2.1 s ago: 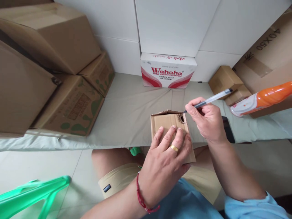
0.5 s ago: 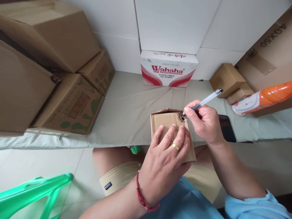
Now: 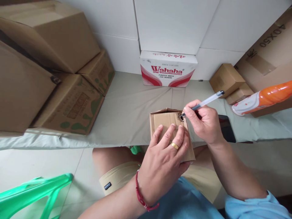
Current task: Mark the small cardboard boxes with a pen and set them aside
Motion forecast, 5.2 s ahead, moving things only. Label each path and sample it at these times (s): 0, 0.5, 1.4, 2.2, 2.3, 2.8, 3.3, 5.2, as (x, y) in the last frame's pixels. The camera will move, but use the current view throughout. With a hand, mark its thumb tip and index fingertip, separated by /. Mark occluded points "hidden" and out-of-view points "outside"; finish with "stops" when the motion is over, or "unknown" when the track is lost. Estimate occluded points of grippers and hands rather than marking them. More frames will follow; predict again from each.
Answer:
pen with black grip: (203, 103) hidden (206, 100) (201, 95) (196, 97) hidden (187, 135) (191, 115)
small taped cardboard box with dark seam: (171, 131) (171, 131) (172, 130) (171, 130) (171, 130) (155, 132) (136, 148) (166, 121)
left hand: (193, 158)/(189, 133) (193, 158)/(193, 134) (192, 157)/(192, 132) (193, 157)/(192, 133) (193, 158)/(192, 133) (174, 159)/(177, 135) (104, 161)/(103, 147) (175, 146)/(178, 123)
right hand: (185, 108)/(186, 116) (199, 104)/(197, 112) (187, 109)/(188, 116) (183, 102)/(185, 111) (182, 103)/(184, 111) (206, 102)/(203, 107) (179, 131)/(175, 131) (200, 114)/(196, 108)

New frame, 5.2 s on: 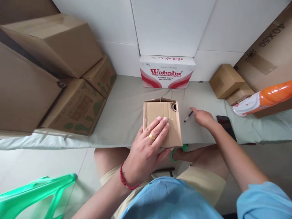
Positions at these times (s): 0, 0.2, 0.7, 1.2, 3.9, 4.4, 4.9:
small taped cardboard box with dark seam: (162, 122) (161, 119) (162, 115) (162, 114) hidden (109, 76) (113, 82)
black smartphone: (227, 127) (227, 127) (224, 126) hidden (220, 128) stops
left hand: (171, 147)/(172, 124) (170, 139)/(171, 118) (168, 136)/(168, 122) (168, 134)/(170, 123) unknown
right hand: (199, 115)/(195, 109) (212, 120)/(218, 114) (218, 132)/(232, 134) unknown

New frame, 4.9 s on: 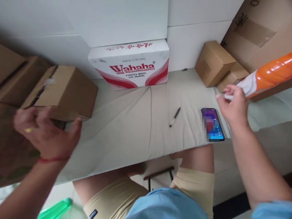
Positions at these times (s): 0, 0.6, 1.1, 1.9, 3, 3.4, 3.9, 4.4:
flat cardboard box with printed logos: (214, 63) (212, 63) (149, 150) (151, 166) (141, 209) (149, 181) (158, 182) (135, 159)
left hand: (87, 123)/(50, 109) (99, 151)/(95, 148) (112, 165)/(114, 159) (106, 202)/(107, 157) (113, 179)/(131, 162) (123, 162)/(144, 155) (130, 210)/(134, 167) (117, 174)/(106, 166)
right hand: (217, 97)/(225, 86) (222, 63)/(237, 63) (178, 141)/(169, 142) (181, 168)/(178, 150) (183, 203)/(174, 163) (172, 181)/(169, 157) (186, 192)/(180, 153) (159, 147)/(152, 131)

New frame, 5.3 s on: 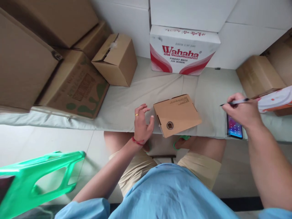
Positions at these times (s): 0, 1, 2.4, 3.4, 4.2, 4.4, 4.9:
pen with black grip: (236, 102) (185, 121) (183, 120) (187, 116) (185, 117) (186, 117) (184, 120)
left hand: (151, 115)/(150, 110) (169, 100)/(165, 104) stops
right hand: (223, 104)/(223, 103) (176, 124)/(176, 126) (173, 122)/(173, 125) (178, 117)/(178, 121) (179, 118)/(179, 122) (179, 118)/(179, 122) (176, 121)/(177, 125)

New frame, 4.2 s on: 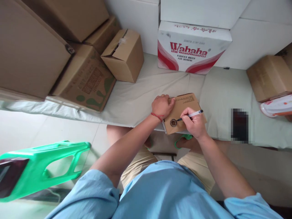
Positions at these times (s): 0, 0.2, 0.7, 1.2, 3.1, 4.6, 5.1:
pen with black grip: (190, 116) (191, 115) (189, 118) (188, 119) (208, 118) stops
black smartphone: (240, 125) (240, 125) (240, 125) (240, 125) (243, 143) (183, 140) (180, 140)
right hand: (183, 116)/(183, 120) (183, 116)/(183, 121) (181, 119)/(181, 123) (179, 121)/(179, 125) (234, 142)/(244, 142) (173, 147)/(190, 134) (171, 148)/(189, 133)

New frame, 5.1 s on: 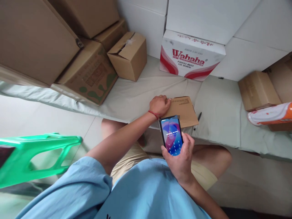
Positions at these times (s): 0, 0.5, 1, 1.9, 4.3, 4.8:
flat cardboard box with printed logos: (180, 113) (179, 114) (177, 114) (177, 114) (108, 80) (108, 80)
black smartphone: (172, 136) (173, 135) (190, 136) (230, 131) stops
small plain taped cardboard box: (258, 91) (258, 91) (258, 91) (258, 91) (253, 87) (252, 88)
left hand: (170, 99)/(166, 102) (169, 99)/(166, 102) (169, 99)/(166, 103) (164, 97)/(162, 104) (130, 109)/(129, 112) (129, 109)/(127, 115)
right hand: (164, 144)/(181, 131) (165, 143)/(182, 131) (180, 142)/(199, 134) (189, 134)/(205, 121) (275, 74)/(283, 82) unknown

